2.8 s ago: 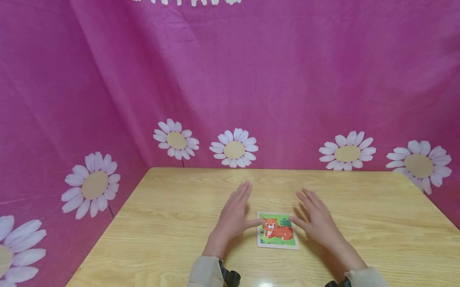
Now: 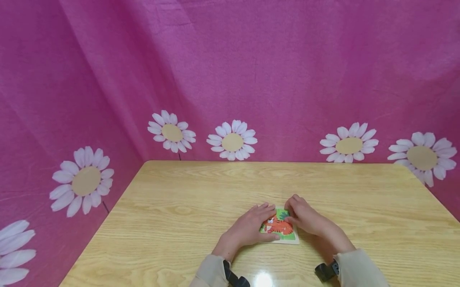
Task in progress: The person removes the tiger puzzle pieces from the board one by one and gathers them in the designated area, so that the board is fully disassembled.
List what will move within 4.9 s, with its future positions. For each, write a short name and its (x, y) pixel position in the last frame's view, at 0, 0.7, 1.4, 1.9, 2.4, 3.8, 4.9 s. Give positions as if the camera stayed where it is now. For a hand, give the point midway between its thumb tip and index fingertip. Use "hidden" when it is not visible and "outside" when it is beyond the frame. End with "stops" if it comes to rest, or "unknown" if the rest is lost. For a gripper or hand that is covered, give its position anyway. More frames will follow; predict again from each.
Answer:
green puzzle piece with dark leaves: (285, 214) (285, 215) (284, 214) (285, 214) (285, 212) (286, 213) (300, 213)
right hand: (285, 211) (285, 211) (284, 211) (284, 210) (284, 210) (289, 206) (301, 207)

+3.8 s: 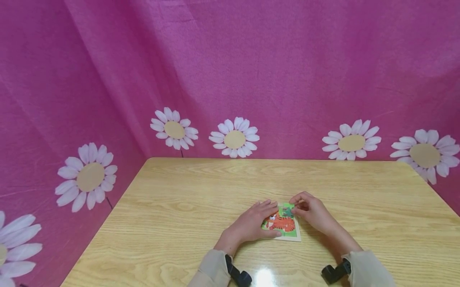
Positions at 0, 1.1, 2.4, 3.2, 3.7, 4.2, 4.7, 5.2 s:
green puzzle piece with dark leaves: (288, 210) (301, 210) (315, 212) (314, 211) (314, 211) (314, 211) (312, 210) hidden
right hand: (291, 203) (303, 204) (317, 205) (316, 206) (315, 206) (314, 206) (308, 205) (296, 209)

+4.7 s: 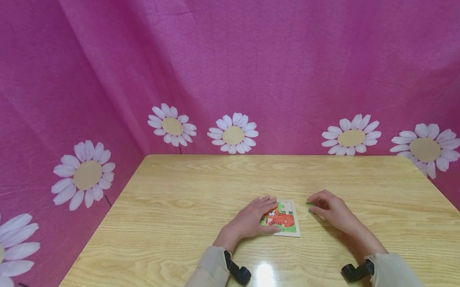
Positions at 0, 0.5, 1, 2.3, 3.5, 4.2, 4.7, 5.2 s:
orange tiger-back puzzle piece: (287, 218) (287, 218) (287, 218) (287, 217) (288, 217) (290, 215) (296, 214) (303, 213)
right hand: (308, 201) (296, 206) (286, 210) (285, 211) (287, 210) (291, 208) (297, 207) (304, 206)

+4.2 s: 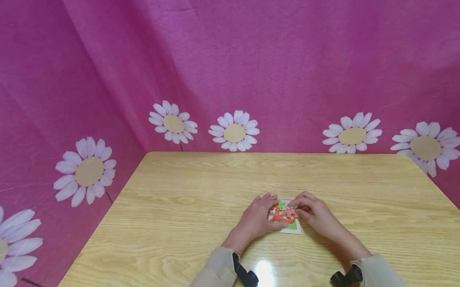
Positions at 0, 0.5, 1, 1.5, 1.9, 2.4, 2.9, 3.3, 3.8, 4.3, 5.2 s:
orange tiger-back puzzle piece: (291, 213) (297, 212) (304, 211) (311, 210) (318, 209) (325, 208) (329, 207) stops
right hand: (292, 205) (297, 204) (305, 204) (311, 203) (317, 202) (323, 201) (328, 200) stops

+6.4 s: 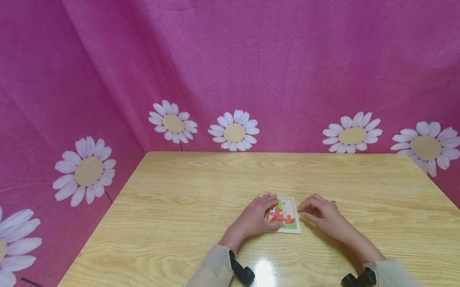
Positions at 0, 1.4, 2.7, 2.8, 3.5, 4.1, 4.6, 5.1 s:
orange and green corner puzzle piece: (290, 223) (289, 223) (290, 223) (290, 223) (298, 218) (308, 215) (317, 214) (325, 212)
right hand: (299, 209) (289, 217) (292, 214) (292, 214) (299, 210) (309, 207) (317, 205) (325, 203)

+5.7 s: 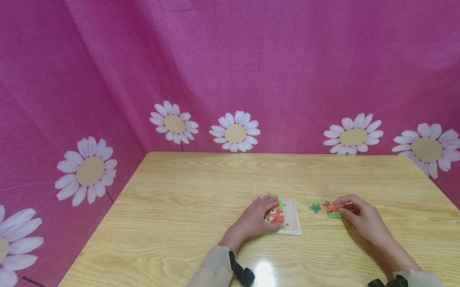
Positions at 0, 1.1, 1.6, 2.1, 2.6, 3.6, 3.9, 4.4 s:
orange and green corner puzzle piece: (334, 211) (347, 208) (348, 208) (348, 207) (347, 207) (345, 207) hidden hidden
right hand: (335, 203) (347, 200) (349, 199) (348, 199) (347, 198) (344, 198) (333, 199) (315, 201)

